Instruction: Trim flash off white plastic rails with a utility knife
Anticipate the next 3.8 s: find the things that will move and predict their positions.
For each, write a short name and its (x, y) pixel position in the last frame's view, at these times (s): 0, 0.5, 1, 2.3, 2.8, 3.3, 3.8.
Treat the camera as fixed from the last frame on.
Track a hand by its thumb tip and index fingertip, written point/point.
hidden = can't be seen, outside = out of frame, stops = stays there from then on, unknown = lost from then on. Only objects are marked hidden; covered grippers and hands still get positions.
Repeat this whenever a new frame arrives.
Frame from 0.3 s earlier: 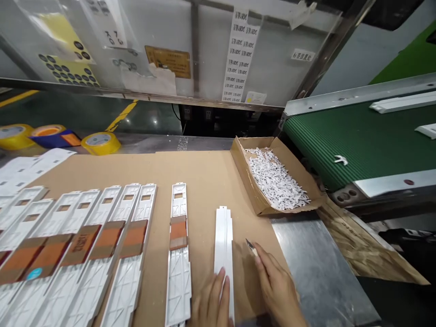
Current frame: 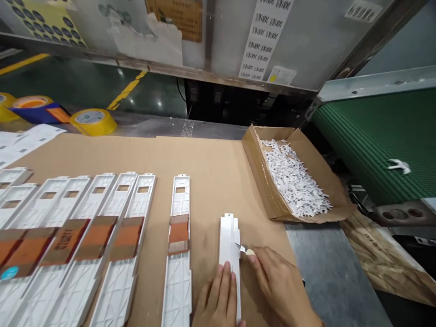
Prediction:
white plastic rail with ribbed back: (230, 282) (230, 276) (231, 278) (230, 282) (243, 303) (236, 299) (224, 301)
utility knife with cream handle: (258, 259) (249, 260) (248, 259) (251, 254) (365, 303) (359, 312) (255, 275)
left hand: (244, 306)/(235, 272) (243, 313)/(236, 280) (243, 313)/(236, 282) (242, 312)/(237, 281) outside/(263, 315) (238, 312)/(245, 273) (223, 324)/(221, 283)
right hand: (254, 256)/(251, 258) (243, 257)/(247, 266) (241, 256)/(245, 262) (248, 252)/(253, 264) (338, 300)/(324, 284) (349, 315)/(334, 291) (250, 273)/(249, 272)

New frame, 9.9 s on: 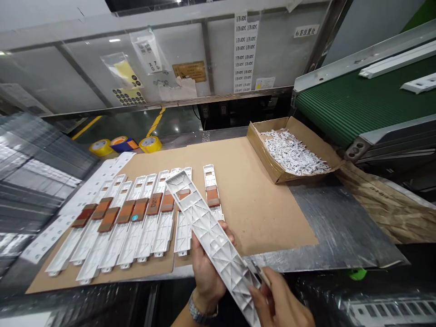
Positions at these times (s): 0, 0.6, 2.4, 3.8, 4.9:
white plastic rail with ribbed back: (214, 245) (241, 279) (203, 246) (224, 261) (188, 224)
utility knife with cream handle: (262, 283) (275, 253) (237, 287) (247, 246) (261, 207)
left hand: (200, 228)/(226, 225) (231, 250)/(262, 284) (195, 228)/(218, 225) (226, 231)/(241, 244) (166, 229)/(181, 216)
right hand: (253, 287)/(256, 262) (280, 238)/(267, 225) (247, 293)/(238, 281) (249, 245)/(247, 250) (208, 206)/(188, 204)

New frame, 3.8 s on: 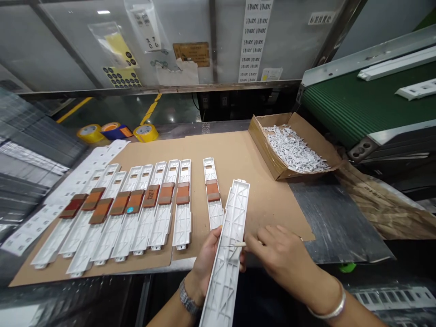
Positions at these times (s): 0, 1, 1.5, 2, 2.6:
white plastic rail with ribbed back: (227, 257) (190, 219) (201, 203) (204, 207) (208, 213)
utility knife with cream handle: (253, 243) (266, 204) stops
orange block wrapped in brown tape: (213, 191) (215, 192) (216, 192) (219, 168) (209, 216)
left hand: (228, 227)/(245, 240) (166, 224)/(182, 210) (203, 200)/(214, 205) unknown
right hand: (255, 243)/(251, 247) (211, 202)/(189, 198) (216, 203)/(210, 185) (216, 177)/(214, 172) (218, 228)/(203, 196)

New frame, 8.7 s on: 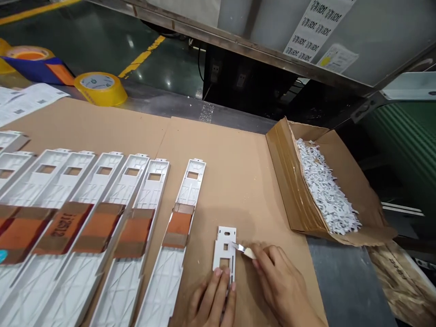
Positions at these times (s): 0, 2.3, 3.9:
utility knife with cream handle: (259, 258) (265, 241) outside
white plastic rail with many cutouts: (222, 282) (223, 278) (226, 299)
left hand: (233, 315)/(235, 286) (229, 301)/(234, 285) (224, 320)/(240, 285)
right hand: (258, 259)/(248, 244) (256, 243)/(251, 239) outside/(337, 316)

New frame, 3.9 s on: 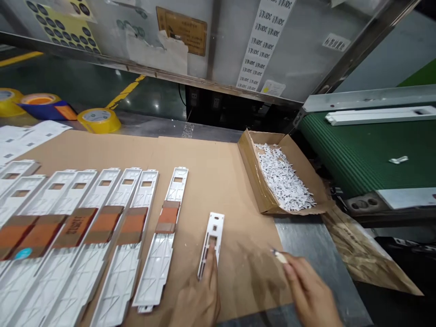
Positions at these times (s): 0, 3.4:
utility knife with cream handle: (287, 263) (226, 245)
right hand: (290, 270)/(281, 258) (224, 243)/(213, 230)

